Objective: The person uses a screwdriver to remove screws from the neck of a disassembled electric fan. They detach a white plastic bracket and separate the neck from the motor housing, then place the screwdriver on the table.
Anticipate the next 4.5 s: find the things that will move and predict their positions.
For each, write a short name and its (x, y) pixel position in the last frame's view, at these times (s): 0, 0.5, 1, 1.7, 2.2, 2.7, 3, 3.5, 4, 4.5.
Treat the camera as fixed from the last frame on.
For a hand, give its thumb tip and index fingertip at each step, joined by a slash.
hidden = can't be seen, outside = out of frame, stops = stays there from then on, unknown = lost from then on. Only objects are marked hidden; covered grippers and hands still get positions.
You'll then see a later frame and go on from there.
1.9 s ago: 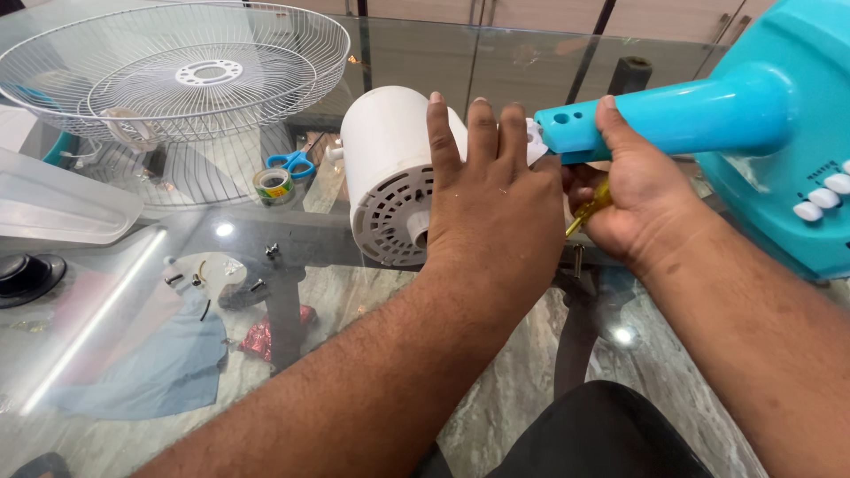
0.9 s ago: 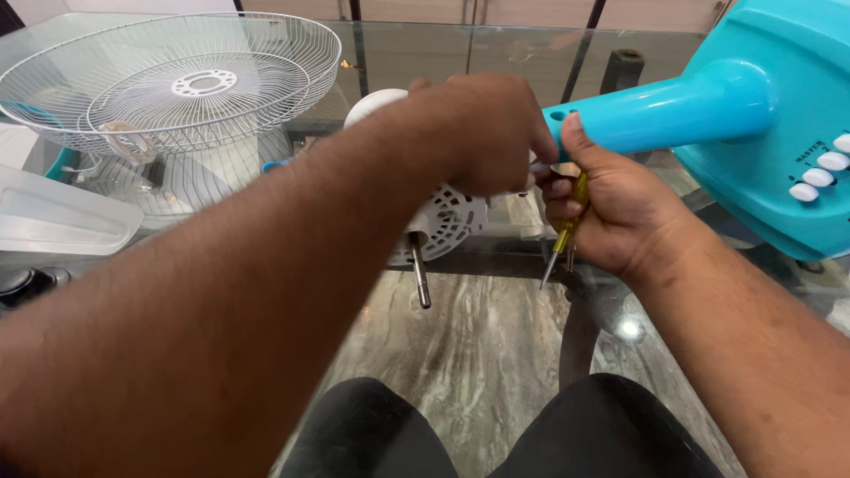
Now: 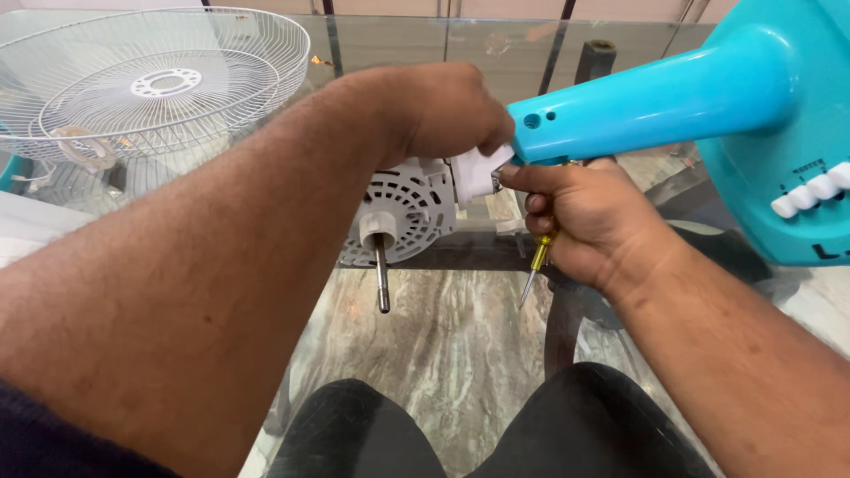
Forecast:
yellow-handled screwdriver: (543, 248) (538, 249) (541, 240) (540, 251) (568, 265) (563, 258) (583, 246) (582, 234) (571, 239) (568, 233)
turquoise fan base and neck: (744, 90) (728, 89) (743, 78) (735, 77) (731, 83) (747, 88) (744, 83) (736, 95) (734, 101) (714, 92)
white fan motor housing: (398, 193) (393, 194) (393, 194) (393, 194) (393, 194) (393, 194) (393, 194) (393, 194) (381, 190) (368, 182)
left hand: (497, 140)/(487, 147) (526, 92)/(501, 130) (529, 110)/(504, 135) (533, 115)/(497, 137) (527, 112)/(494, 135) (531, 117)/(494, 143) (528, 122)/(494, 148) (470, 225)/(463, 165) (456, 214)/(431, 161) (481, 218)/(451, 148)
right hand: (509, 175)/(522, 167) (500, 170)/(505, 164) (514, 169)/(517, 167) (528, 176)/(536, 176) (534, 180)/(531, 179) (546, 191)/(553, 186) (597, 116)/(550, 174) (606, 99)/(598, 131) (593, 99)/(582, 136) (581, 96)/(570, 142)

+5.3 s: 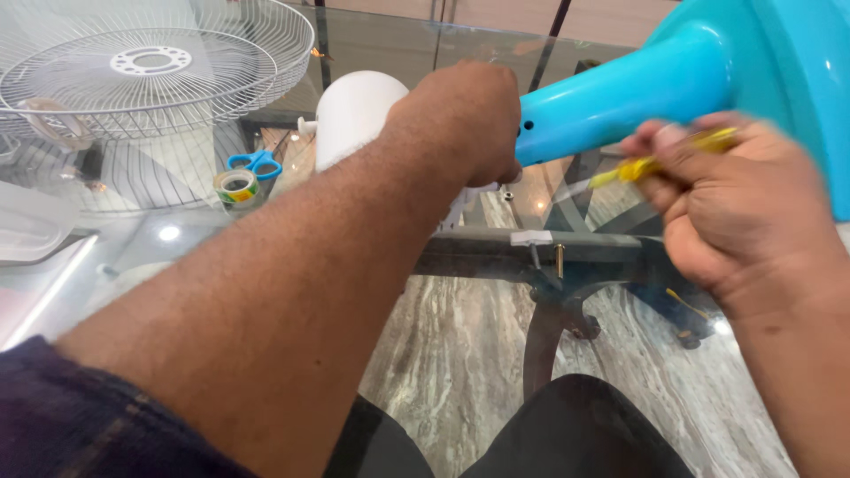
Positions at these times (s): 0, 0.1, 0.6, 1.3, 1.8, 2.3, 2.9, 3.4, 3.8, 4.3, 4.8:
yellow-handled screwdriver: (645, 166) (670, 124) (590, 122) (627, 101) (628, 106) (635, 89) (633, 95) (671, 118) (648, 153) (635, 130) (651, 123)
turquoise fan base and neck: (704, 80) (709, 64) (699, 53) (700, 40) (695, 32) (697, 29) (700, 31) (708, 56) (728, 77) (751, 66) (739, 59)
left hand: (505, 181)/(495, 132) (504, 183)/(496, 134) (501, 175)/(499, 132) (509, 176)/(501, 125) (516, 181)/(497, 124) (528, 181)/(508, 127) (543, 179)/(514, 106) (551, 172)/(518, 84) (556, 184)/(512, 108) (566, 182)/(526, 97) (553, 197)/(526, 102)
right hand: (667, 133)/(684, 127) (691, 90)/(747, 84) (548, 113)/(618, 110) (621, 107)/(687, 82) (609, 112)/(676, 86) (649, 55)/(705, 48) (664, 64)/(702, 61) (673, 136)/(717, 104) (620, 161)/(704, 157) (601, 116)/(669, 124) (637, 106)/(693, 109)

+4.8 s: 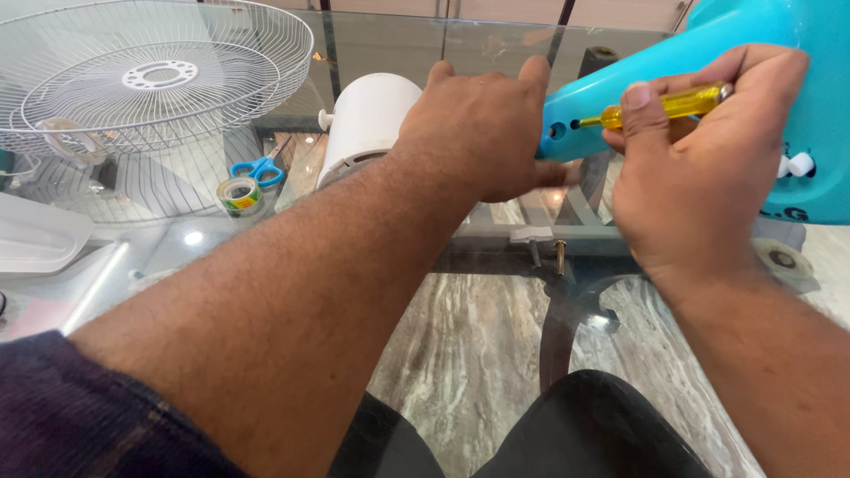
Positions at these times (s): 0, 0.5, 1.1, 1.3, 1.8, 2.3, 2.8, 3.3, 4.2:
yellow-handled screwdriver: (653, 110) (658, 222) (608, 156) (606, 127) (605, 92) (621, 91) (637, 72) (619, 160) (617, 236)
turquoise fan base and neck: (746, 37) (670, 73) (651, 49) (634, 35) (577, 55) (582, 63) (586, 87) (642, 37) (672, 54)
white fan motor housing: (377, 143) (375, 147) (376, 164) (352, 145) (423, 171) (430, 179) stops
left hand: (556, 192)/(525, 96) (519, 172)/(509, 103) (493, 119)/(493, 99) (477, 84)/(489, 75) (507, 31)/(503, 32) (508, 25)/outside outside/(585, 33) (589, 86)/(559, 41) (554, 167)/(540, 169)
right hand: (637, 93)/(697, 93) (697, 110)/(675, 142) (600, 42)/(567, 84) outside/(566, 46) outside/(562, 30) outside/(561, 48) outside/(595, 0) (622, 26)/(590, 83) (617, 129)/(608, 160)

